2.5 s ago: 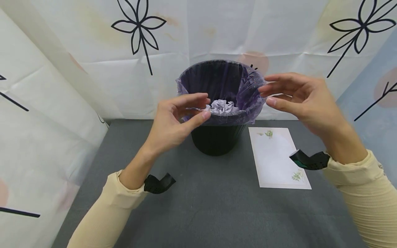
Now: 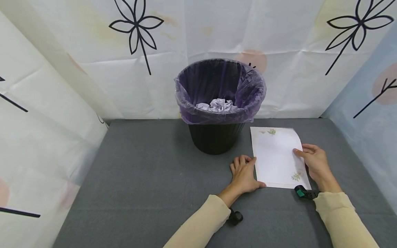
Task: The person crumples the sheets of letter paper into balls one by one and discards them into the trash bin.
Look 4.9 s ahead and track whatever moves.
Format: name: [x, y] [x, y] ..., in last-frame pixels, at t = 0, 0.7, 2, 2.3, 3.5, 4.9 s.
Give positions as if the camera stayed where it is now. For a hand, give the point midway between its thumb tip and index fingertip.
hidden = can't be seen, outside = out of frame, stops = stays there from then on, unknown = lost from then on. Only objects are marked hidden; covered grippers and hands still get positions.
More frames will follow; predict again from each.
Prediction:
floral letter paper sheet: [279, 156] [287, 144] [245, 131] [241, 132] [237, 145] [241, 141]
left hand: [262, 171] [259, 154] [198, 138] [196, 136] [207, 140] [232, 152]
right hand: [297, 147] [305, 142] [298, 137] [289, 146] [253, 148] [252, 138]

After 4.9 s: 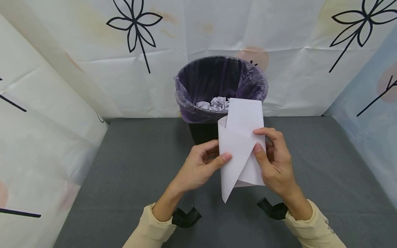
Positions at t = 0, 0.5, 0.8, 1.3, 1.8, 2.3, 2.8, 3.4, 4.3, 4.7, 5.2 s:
floral letter paper sheet: [241, 146] [239, 149] [236, 149] [234, 151] [239, 158] [231, 150] [230, 150] [232, 149] [233, 141] [237, 134] [235, 132]
left hand: [233, 153] [232, 154] [233, 153] [233, 154] [233, 155] [224, 150] [224, 148] [226, 149] [223, 138] [221, 151] [228, 145]
right hand: [253, 139] [253, 138] [250, 136] [249, 135] [249, 139] [250, 155] [247, 166] [244, 156] [243, 149] [247, 144] [243, 144]

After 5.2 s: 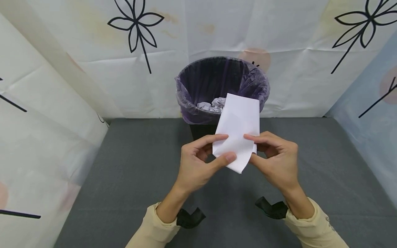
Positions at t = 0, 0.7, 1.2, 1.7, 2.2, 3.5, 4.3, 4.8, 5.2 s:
floral letter paper sheet: [237, 133] [234, 126] [236, 132] [235, 142] [234, 147] [235, 145] [234, 146] [227, 145] [228, 145]
left hand: [230, 147] [224, 140] [223, 133] [229, 146] [228, 147] [233, 147] [231, 144] [223, 139] [221, 140]
right hand: [244, 145] [245, 145] [251, 138] [246, 148] [241, 154] [243, 151] [241, 145] [236, 153] [239, 148]

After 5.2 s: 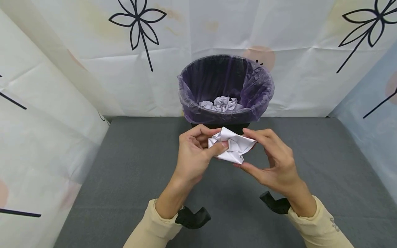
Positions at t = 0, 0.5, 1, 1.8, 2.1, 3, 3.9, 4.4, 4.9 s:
floral letter paper sheet: [231, 145] [230, 145] [241, 139] [242, 144] [243, 144] [247, 151] [248, 147] [244, 146] [249, 145]
left hand: [224, 141] [228, 140] [231, 136] [237, 149] [237, 150] [240, 158] [239, 156] [237, 150] [235, 144]
right hand: [243, 149] [240, 152] [252, 148] [253, 156] [252, 156] [259, 152] [253, 153] [252, 156] [254, 149]

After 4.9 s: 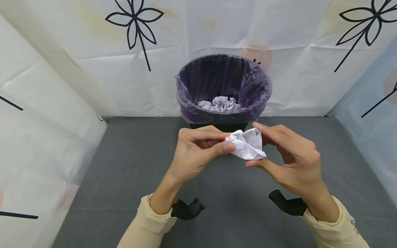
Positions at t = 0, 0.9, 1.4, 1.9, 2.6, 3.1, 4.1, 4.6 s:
floral letter paper sheet: [246, 145] [240, 151] [236, 141] [233, 144] [234, 143] [235, 145] [234, 141] [231, 137]
left hand: [232, 143] [233, 146] [228, 133] [227, 136] [228, 137] [231, 140] [228, 140] [226, 138]
right hand: [252, 149] [248, 160] [245, 151] [241, 155] [242, 144] [242, 150] [240, 146] [240, 142]

